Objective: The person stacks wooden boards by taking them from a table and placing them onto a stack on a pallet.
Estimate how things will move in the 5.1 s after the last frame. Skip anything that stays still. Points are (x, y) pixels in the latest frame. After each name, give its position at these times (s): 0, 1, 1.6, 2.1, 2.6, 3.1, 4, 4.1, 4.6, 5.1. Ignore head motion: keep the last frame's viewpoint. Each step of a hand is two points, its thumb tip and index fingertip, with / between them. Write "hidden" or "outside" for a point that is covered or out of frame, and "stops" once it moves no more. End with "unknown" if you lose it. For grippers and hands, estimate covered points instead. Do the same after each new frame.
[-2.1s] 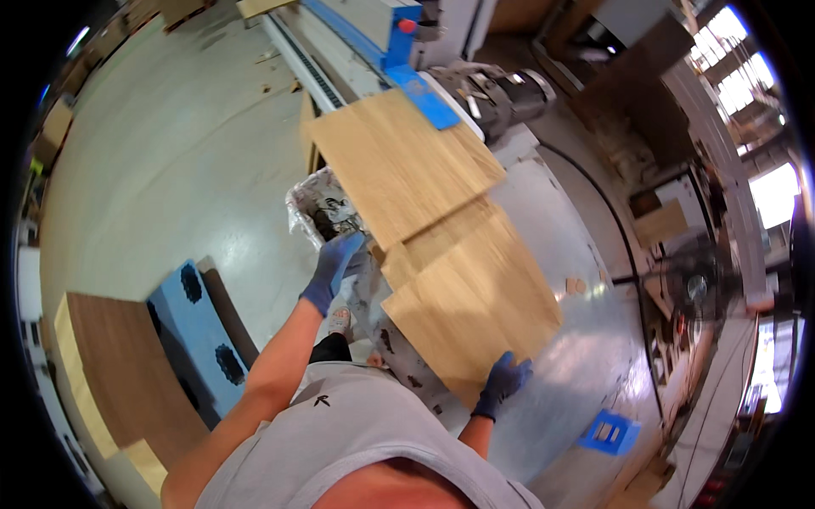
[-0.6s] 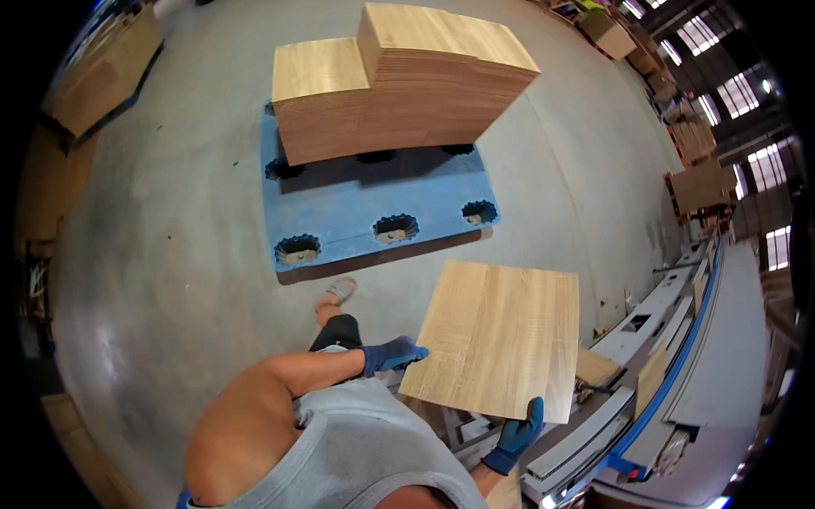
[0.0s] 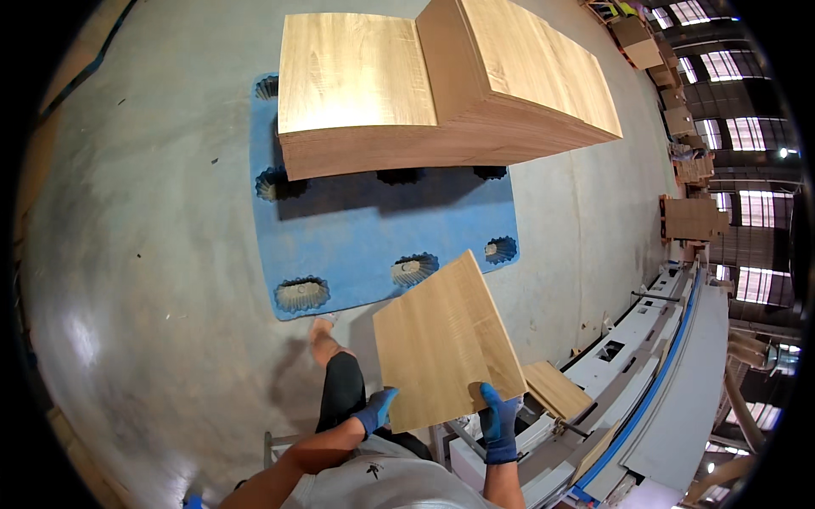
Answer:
light oak square board: (443, 344) (463, 303) (508, 215) (501, 212) (498, 207) (493, 205) (493, 211) (490, 216) (483, 300) (493, 420)
left hand: (399, 390)/(406, 392) (387, 244)/(375, 219) (435, 216)/(431, 209) (446, 228)/(449, 232) (453, 218)/(455, 223) (457, 220)/(461, 221) (454, 228)/(457, 234) (446, 235)/(450, 242) (438, 296)/(440, 297) (485, 382)/(482, 378)
right hand: (487, 390)/(497, 369) (497, 343)/(502, 334) (526, 255)/(530, 251) (520, 263)/(523, 251) (512, 257)/(514, 249) (516, 251)/(515, 252) (511, 255)/(513, 253) (507, 266)/(511, 265) (514, 356)/(514, 346) (479, 486)/(483, 472)

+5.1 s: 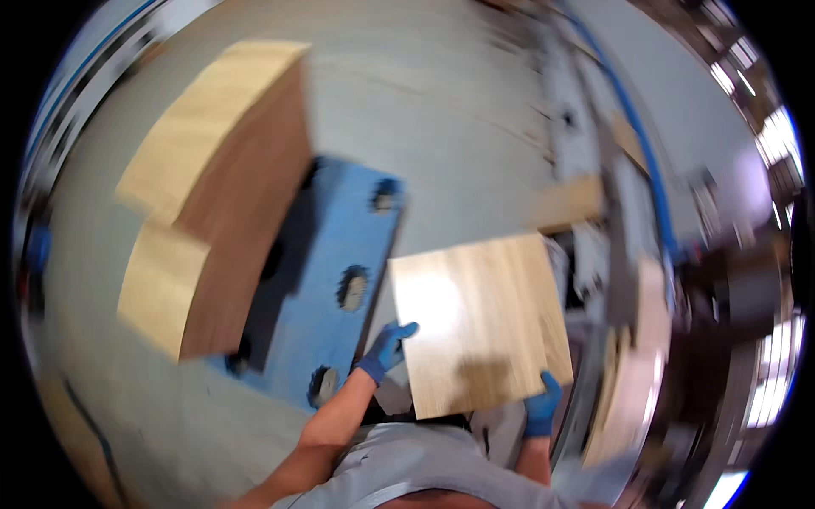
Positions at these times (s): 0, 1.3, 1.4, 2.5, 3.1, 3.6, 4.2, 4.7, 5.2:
light oak square board: (481, 324) (611, 390) (611, 390) (609, 394) (606, 404) (601, 404) (606, 410) (584, 425) (562, 418)
small pile of oak boards: (627, 401) (627, 401) (627, 401) (627, 401) (627, 401) (627, 401) (629, 403) (631, 391) (622, 430)
light oak square board: hidden (633, 298) (631, 298) (638, 344) hidden hidden hidden hidden hidden
light oak square board: hidden (663, 244) (663, 244) (641, 302) (661, 344) (639, 345) (632, 358) (638, 385) (622, 376)
left hand: (415, 326)/(420, 319) (621, 295)/(613, 293) (621, 295)/(614, 293) (622, 299)/(619, 299) (644, 344)/(640, 336) (637, 345)/(626, 332) (599, 367)/(588, 355) (541, 393)/(533, 394) (519, 384)/(518, 384)
right hand: (545, 375)/(538, 358) (606, 433)/(600, 440) (607, 433)/(600, 440) (611, 438)/(605, 436) (615, 452)/(610, 443) (612, 452)/(605, 446) (622, 438)/(613, 433) (612, 443)/(611, 433) (615, 431)/(604, 427)

